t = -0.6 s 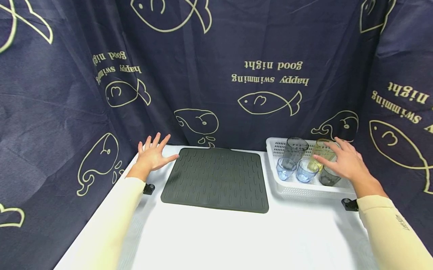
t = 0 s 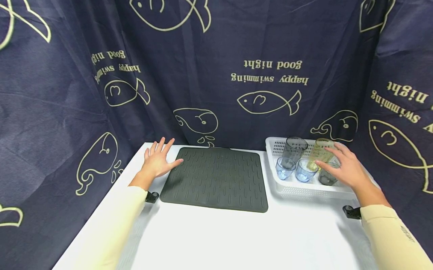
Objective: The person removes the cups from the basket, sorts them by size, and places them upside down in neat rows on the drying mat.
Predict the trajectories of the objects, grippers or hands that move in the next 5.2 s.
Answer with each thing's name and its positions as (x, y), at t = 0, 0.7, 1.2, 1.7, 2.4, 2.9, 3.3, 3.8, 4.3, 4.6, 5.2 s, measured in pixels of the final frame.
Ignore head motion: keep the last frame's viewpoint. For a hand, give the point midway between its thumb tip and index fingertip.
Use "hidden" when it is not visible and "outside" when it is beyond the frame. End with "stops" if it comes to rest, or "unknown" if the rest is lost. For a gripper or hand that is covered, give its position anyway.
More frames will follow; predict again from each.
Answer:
small gray glass cup: (328, 176) (328, 176) (328, 176) (328, 176) (328, 176) (329, 174) (329, 173) (331, 171) (331, 169) (329, 167) (318, 165)
left hand: (178, 150) (185, 158) (192, 165) (198, 170) (206, 176) (207, 177) (209, 178) (211, 178) (215, 178) (217, 177) (223, 175)
right hand: (324, 157) (328, 161) (331, 164) (334, 166) (334, 169) (335, 172) (335, 172) (338, 169) (337, 167) (334, 165) (322, 161)

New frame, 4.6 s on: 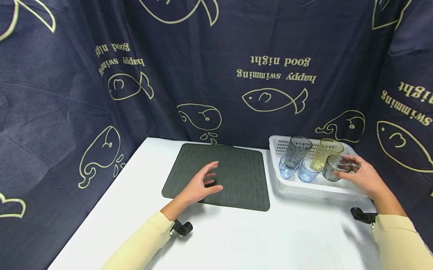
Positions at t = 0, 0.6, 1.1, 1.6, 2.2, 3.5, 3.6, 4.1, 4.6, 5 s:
small gray glass cup: (334, 168) (324, 166) (310, 166) (296, 169) (280, 170) (263, 173) (263, 173) (259, 174) (256, 174) (253, 176)
left hand: (219, 175) (226, 173) (234, 173) (242, 174) (250, 174) (258, 173) (258, 173) (254, 173) (246, 175) (243, 176)
right hand: (339, 166) (327, 162) (311, 164) (298, 168) (282, 172) (262, 176) stops

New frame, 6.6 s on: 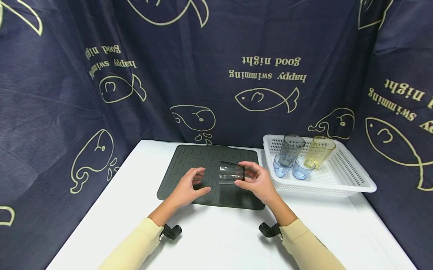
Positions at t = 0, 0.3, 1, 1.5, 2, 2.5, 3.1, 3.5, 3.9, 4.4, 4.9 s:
small gray glass cup: (232, 173) (228, 170) (220, 162) (218, 160) (215, 158) (207, 157) (202, 155) (199, 155) (196, 156) (193, 158) (192, 158)
left hand: (208, 180) (195, 180) (175, 185) (172, 187) (171, 187) unknown
right hand: (238, 174) (233, 171) (226, 163) (223, 160) (219, 159) (211, 156) (204, 154) (200, 153) (197, 152) (194, 155) (193, 154)

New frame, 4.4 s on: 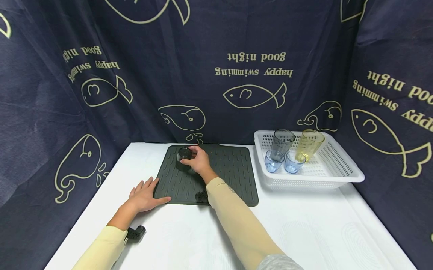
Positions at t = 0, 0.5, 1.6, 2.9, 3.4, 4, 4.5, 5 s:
right hand: (185, 155) (183, 155) (183, 156) (203, 163) (217, 166) (242, 166) (259, 163) (269, 161)

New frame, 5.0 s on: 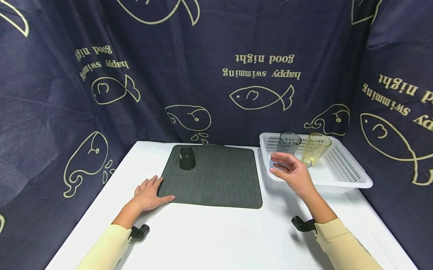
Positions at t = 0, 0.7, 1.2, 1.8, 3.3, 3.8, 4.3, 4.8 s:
right hand: (274, 163) (290, 160) (296, 159) (301, 158) (303, 161) stops

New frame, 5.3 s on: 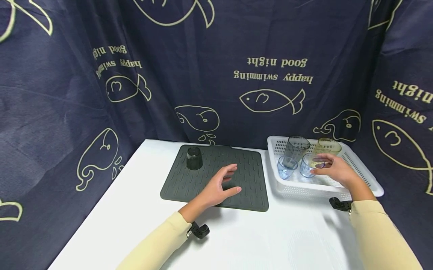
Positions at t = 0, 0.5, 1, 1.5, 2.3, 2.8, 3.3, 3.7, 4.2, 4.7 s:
small blue glass cup: (311, 166) (310, 164) (297, 165) (288, 168) (273, 172) (267, 174) (263, 176) (261, 177) (259, 176) (257, 176)
left hand: (239, 177) (246, 174) (251, 173) (254, 173) (255, 173) (256, 173) (257, 175) (258, 176) (254, 175) (248, 176)
right hand: (314, 164) (313, 162) (300, 165) (290, 167) (274, 175) (269, 175) (264, 178) (261, 180) (260, 177) (261, 176)

